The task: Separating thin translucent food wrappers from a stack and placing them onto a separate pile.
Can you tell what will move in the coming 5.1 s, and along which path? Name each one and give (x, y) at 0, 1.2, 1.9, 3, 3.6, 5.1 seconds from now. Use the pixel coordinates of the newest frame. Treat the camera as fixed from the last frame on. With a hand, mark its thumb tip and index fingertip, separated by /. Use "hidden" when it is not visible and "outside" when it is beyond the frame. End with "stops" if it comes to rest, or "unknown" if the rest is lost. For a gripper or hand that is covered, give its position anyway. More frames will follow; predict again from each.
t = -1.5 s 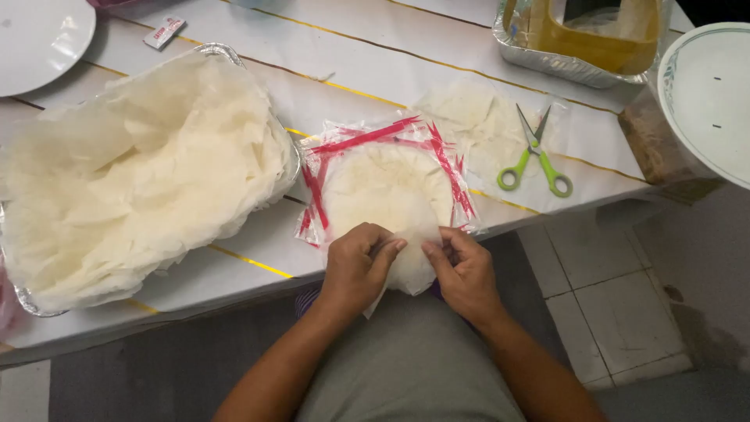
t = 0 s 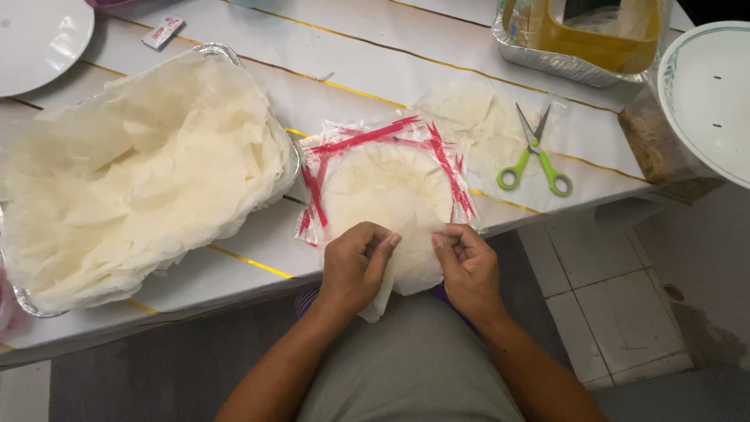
thin translucent food wrapper: (408, 249) (388, 246) (395, 239) (391, 247) (393, 239) (396, 249)
left hand: (395, 234)/(393, 237) (385, 213)/(378, 205) (368, 204)/(373, 217) (386, 220)/(379, 218) (366, 208)/(373, 225) (368, 215)/(372, 231)
right hand: (439, 237)/(435, 233) (399, 213)/(395, 209) (427, 206)/(422, 210) (395, 212)/(389, 216) (417, 208)/(408, 214) (414, 207)/(411, 216)

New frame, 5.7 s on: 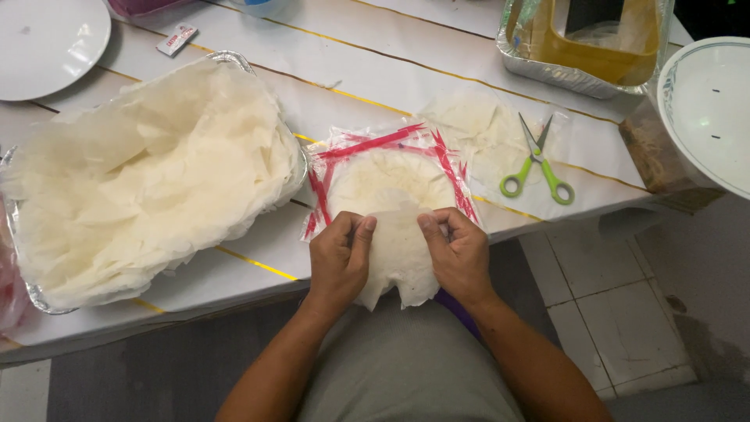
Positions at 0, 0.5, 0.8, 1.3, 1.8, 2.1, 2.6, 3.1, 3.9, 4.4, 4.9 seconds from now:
left hand: (367, 215)/(372, 233) (394, 227)/(381, 216) (386, 217)/(387, 223) (391, 225)/(380, 218) (377, 216)/(380, 221) (373, 216)/(375, 224) (367, 217)/(370, 222) (383, 227)/(384, 232) (361, 217)/(366, 224) (356, 218)/(360, 223) (389, 227)/(384, 227)
right hand: (425, 212)/(420, 224) (411, 225)/(409, 231) (406, 226)/(407, 229) (400, 226)/(398, 240) (410, 228)/(406, 240) (414, 225)/(411, 237) (423, 224)/(419, 236) (403, 235)/(412, 221) (423, 216)/(420, 227) (430, 221)/(426, 231) (417, 242)/(414, 250)

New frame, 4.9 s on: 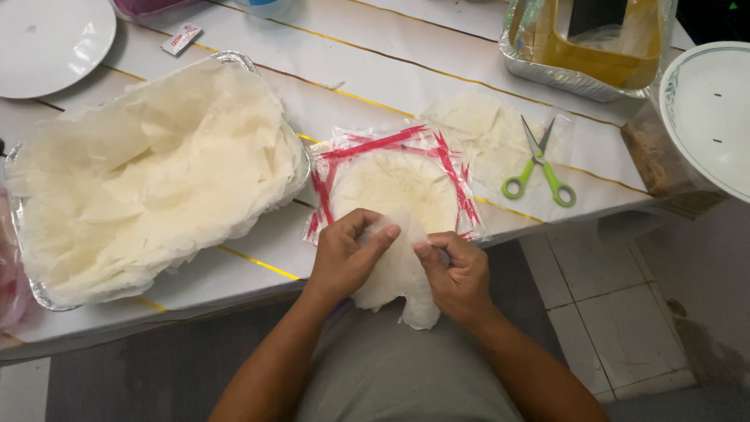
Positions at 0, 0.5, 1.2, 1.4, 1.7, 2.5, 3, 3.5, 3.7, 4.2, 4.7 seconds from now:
left hand: (391, 227)/(386, 227) (401, 233)/(403, 240) (375, 220)/(379, 232) (372, 221)/(376, 233) (367, 220)/(371, 232) (395, 227)/(393, 233) (388, 223)/(389, 232) (397, 232)/(400, 241) (394, 234)/(395, 241) (381, 228)/(380, 234) (370, 225)/(374, 237)
right hand: (419, 242)/(416, 251) (423, 234)/(418, 228) (430, 220)/(426, 235) (434, 220)/(430, 232) (439, 218)/(436, 232) (434, 232)/(431, 240) (418, 232)/(420, 228) (405, 232)/(412, 218) (404, 232)/(408, 238) (411, 225)/(412, 232) (417, 222)/(415, 229)

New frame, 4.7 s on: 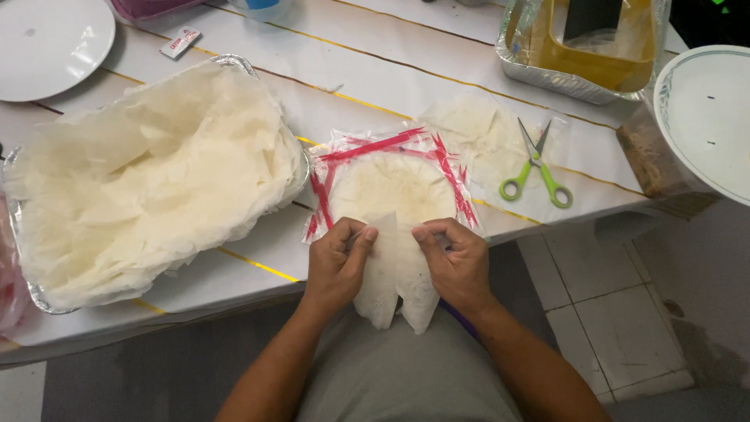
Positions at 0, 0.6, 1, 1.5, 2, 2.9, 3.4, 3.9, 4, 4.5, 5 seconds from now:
left hand: (369, 227)/(373, 238) (357, 227)/(361, 238) (372, 235)/(376, 246) (362, 230)/(364, 240) (359, 227)/(358, 236) (386, 232)/(388, 234) (368, 226)/(376, 234) (358, 230)/(364, 239) (355, 229)/(363, 237) (367, 230)/(371, 241) (357, 224)/(358, 233)
right hand: (416, 224)/(413, 230) (428, 222)/(425, 229) (416, 233)/(422, 224) (401, 252)/(411, 235) (401, 251)/(413, 241) (406, 248)/(413, 236) (401, 235)/(408, 248) (406, 232)/(411, 247) (409, 231)/(413, 248) (399, 248)/(408, 243) (403, 235)/(409, 247)

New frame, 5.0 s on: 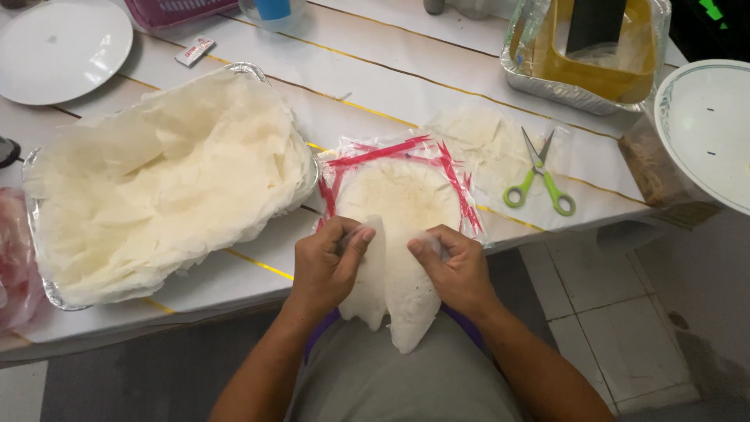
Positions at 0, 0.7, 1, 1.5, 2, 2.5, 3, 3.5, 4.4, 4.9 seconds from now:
left hand: (364, 227)/(365, 236) (360, 262)/(360, 260) (346, 253)/(351, 253) (352, 230)/(355, 238) (345, 230)/(349, 240) (371, 233)/(371, 235) (366, 223)/(367, 225) (375, 233)/(371, 232) (370, 231)/(372, 239) (363, 237)/(368, 245)
right hand: (409, 239)/(414, 251) (414, 265)/(418, 260) (414, 260)/(414, 259) (414, 253)/(418, 254) (420, 253)/(424, 259) (412, 254)/(418, 246) (411, 233)/(416, 241) (399, 248)/(401, 249) (413, 242)/(416, 251) (413, 242)/(419, 252)

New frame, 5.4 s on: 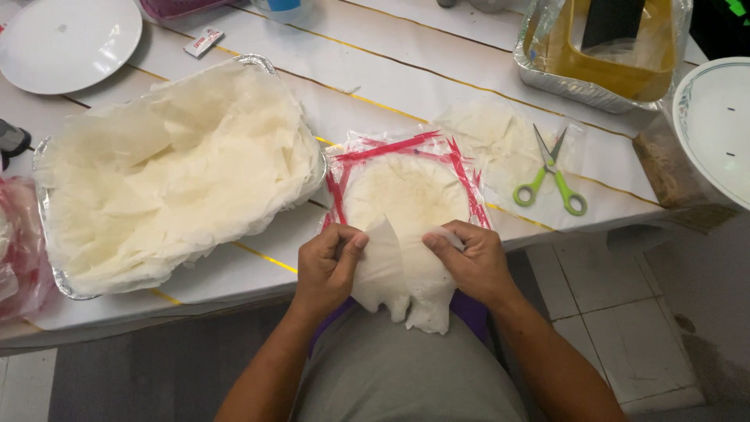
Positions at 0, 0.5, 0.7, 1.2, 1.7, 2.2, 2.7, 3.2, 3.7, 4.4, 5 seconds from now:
thin translucent food wrapper: (402, 270) (413, 269) (411, 272) (399, 273) (394, 243) (396, 254) (379, 247) (380, 241) (381, 243) (383, 246) (389, 240)
left hand: (361, 232)/(366, 241) (403, 294)/(384, 249) (393, 297)/(382, 259) (373, 259)/(362, 244) (372, 226)/(361, 205) (376, 259)/(365, 249) (338, 226)/(342, 230) (360, 222)/(345, 215) (359, 233)/(342, 218) (377, 258)/(344, 224) (354, 241)/(352, 241)
right hand: (429, 235)/(431, 248) (431, 228)/(432, 244) (429, 228)/(431, 241) (423, 307)/(422, 276) (464, 247)/(446, 216) (436, 255)/(438, 240) (433, 250)/(429, 243) (412, 256)/(412, 238) (417, 248)/(422, 229) (396, 262)/(406, 239) (425, 240)/(419, 244)

